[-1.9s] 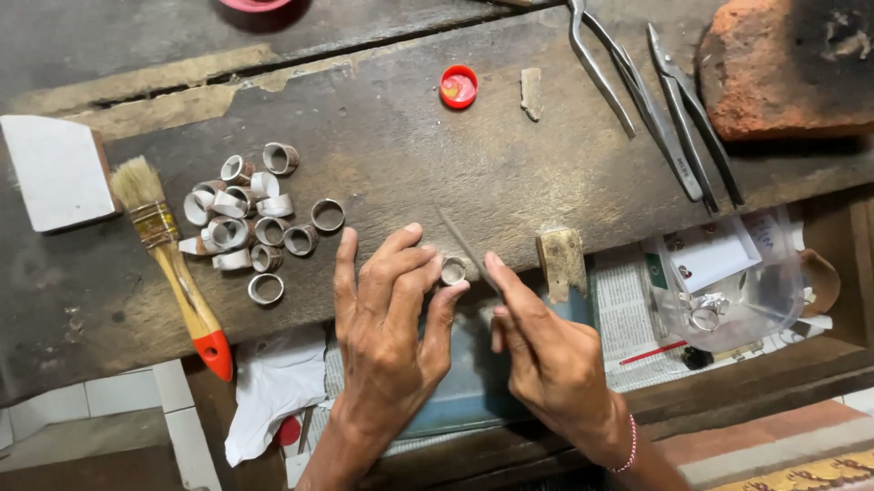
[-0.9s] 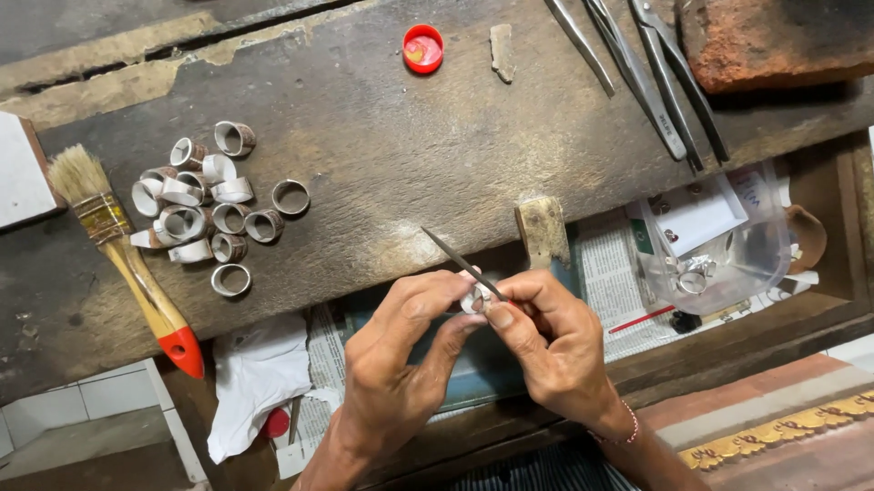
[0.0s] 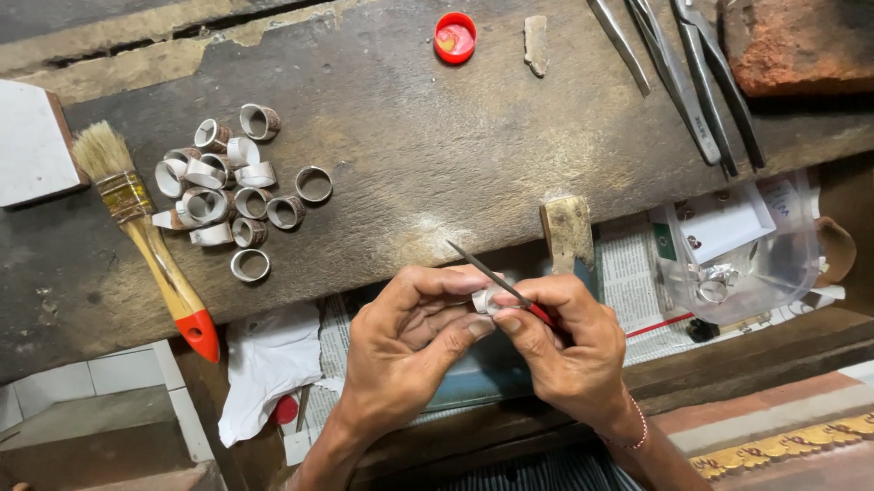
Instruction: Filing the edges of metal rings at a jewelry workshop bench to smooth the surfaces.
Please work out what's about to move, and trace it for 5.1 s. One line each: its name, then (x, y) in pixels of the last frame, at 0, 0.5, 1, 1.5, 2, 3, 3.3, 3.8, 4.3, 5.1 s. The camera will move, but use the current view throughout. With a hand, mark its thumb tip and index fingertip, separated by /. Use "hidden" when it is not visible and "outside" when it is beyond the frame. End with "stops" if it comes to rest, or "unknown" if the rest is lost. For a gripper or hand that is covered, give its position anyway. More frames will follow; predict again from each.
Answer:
silver metal ring: (485, 300) (493, 310) (487, 301) (474, 293) (481, 300) (487, 304) (483, 300) (508, 320) (486, 309) (476, 299)
needle file with red handle: (503, 284) (523, 282) (497, 275) (503, 270) (490, 292) (501, 276) (516, 275) (521, 280) (503, 271) (469, 262)
left hand: (484, 331)/(472, 289) (484, 336)/(481, 298) (492, 323)/(484, 290) (478, 318)/(457, 263) (483, 323)/(472, 297) (492, 333)/(484, 289) (490, 330)/(478, 283) (497, 351)/(488, 331) (485, 339)/(479, 293) (484, 334)/(472, 281)
right hand: (504, 317)/(507, 299) (527, 316)/(531, 296) (507, 307)/(514, 278) (515, 306)/(514, 279) (508, 321)/(514, 292) (521, 315)/(504, 295) (526, 312)/(509, 295) (529, 310)/(522, 297) (520, 308)/(517, 279) (497, 298)/(493, 279)

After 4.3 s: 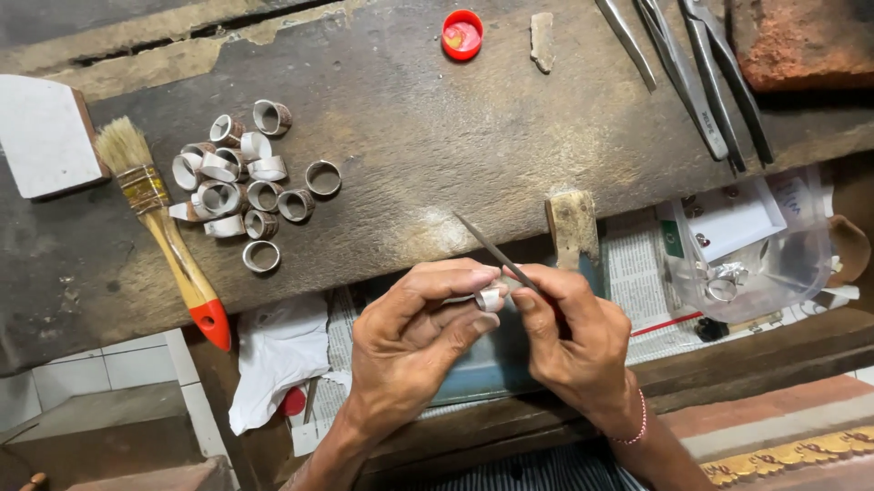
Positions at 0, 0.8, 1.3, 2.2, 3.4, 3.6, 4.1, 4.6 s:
needle file with red handle: (507, 263) (473, 254) (469, 251) (470, 251) (462, 257) (460, 261) (452, 261) (442, 259)
right hand: (523, 300)/(521, 271) (500, 289)/(497, 271) (499, 284)/(500, 278) (503, 284)/(499, 282) (499, 290)/(494, 284) (493, 295)/(489, 284) (495, 298)/(495, 291) (490, 299)/(492, 293)

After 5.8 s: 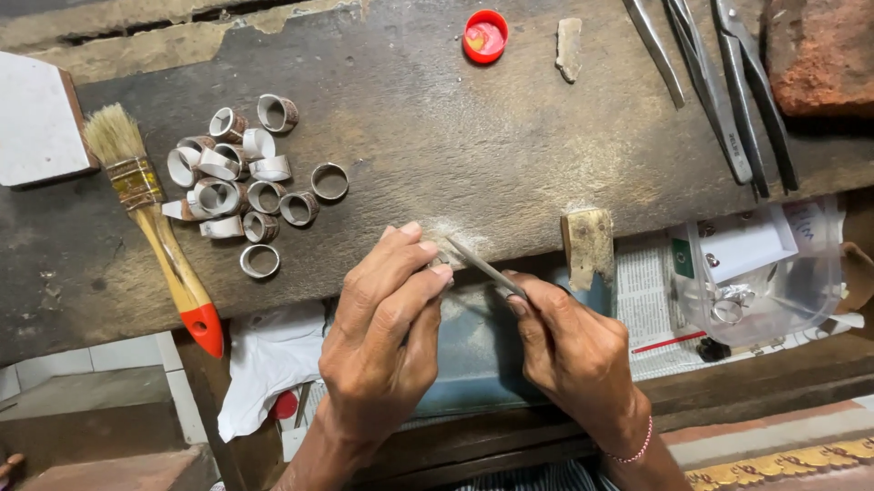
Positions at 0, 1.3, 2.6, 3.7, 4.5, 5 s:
silver metal ring: (444, 262) (458, 261) stops
needle file with red handle: (494, 274) (487, 265) (464, 228) (474, 244) (457, 231) (465, 228)
left hand: (429, 283)/(443, 272) (447, 276)/(444, 249) (451, 265)/(454, 251) stops
right hand: (517, 302)/(511, 280) (523, 315)/(512, 274) (508, 286)/(492, 240) (529, 305)/(504, 257) (497, 289)/(483, 243) (508, 288)/(492, 241)

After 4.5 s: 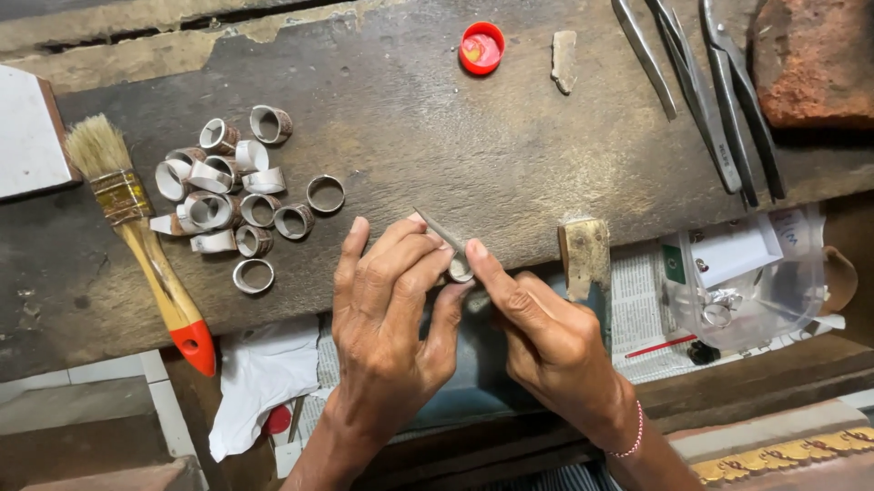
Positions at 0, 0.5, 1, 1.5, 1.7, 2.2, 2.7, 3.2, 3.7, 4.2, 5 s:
needle file with red handle: (455, 243) (462, 239) (476, 274) (481, 279) (459, 246) (464, 247) (471, 253) (464, 242) (462, 246) (476, 255) (469, 256)
right hand: (495, 300)/(481, 255) (505, 299)/(490, 252) (524, 323)/(497, 282) (530, 329)/(503, 287) (520, 299)/(485, 256) (515, 307)/(491, 259) (517, 311)/(502, 268) (509, 297)/(489, 255) (500, 301)/(489, 255) (522, 311)/(505, 267) (521, 315)/(490, 274)

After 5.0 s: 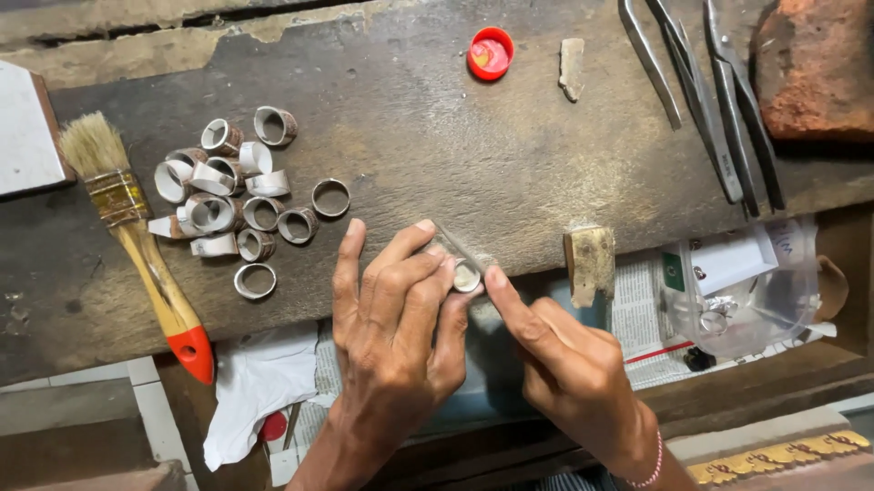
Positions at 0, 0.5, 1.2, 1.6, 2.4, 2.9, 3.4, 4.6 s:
needle file with red handle: (475, 261) (478, 281) (470, 262) (460, 253) (476, 271) (463, 255) (457, 247) (516, 292)
left hand: (457, 288)/(456, 276) (452, 284)/(455, 275) (453, 280)/(457, 273) (450, 283)/(454, 274) (451, 283)/(457, 273) (455, 283)/(459, 275) (455, 289)/(453, 282) (479, 291)/(464, 265)
right hand: (527, 321)/(497, 279) (532, 337)/(500, 296) (520, 318)/(499, 277) (516, 307)/(487, 266) (533, 323)/(502, 283) (515, 309)/(488, 266) (517, 304)/(487, 263) (532, 336)/(546, 295)

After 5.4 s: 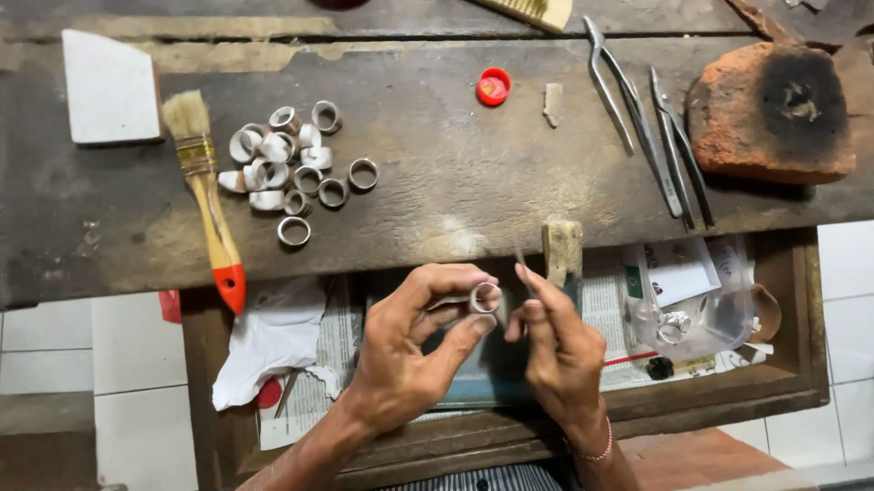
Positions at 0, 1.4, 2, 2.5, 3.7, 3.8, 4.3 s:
silver metal ring: (485, 297) (510, 335) (489, 318) (489, 318) (495, 306) stops
needle file with red handle: (523, 269) (519, 307) (497, 273) (486, 269) (509, 289) stops
left hand: (488, 324)/(481, 286) (518, 358)/(504, 320) (497, 345)/(500, 299) (499, 338)/(498, 292) (503, 329)/(499, 288) stops
right hand: (531, 308)/(526, 270) (529, 334)/(531, 302) (516, 314)/(509, 296) (517, 313)/(512, 297) (519, 308)/(517, 286) stops

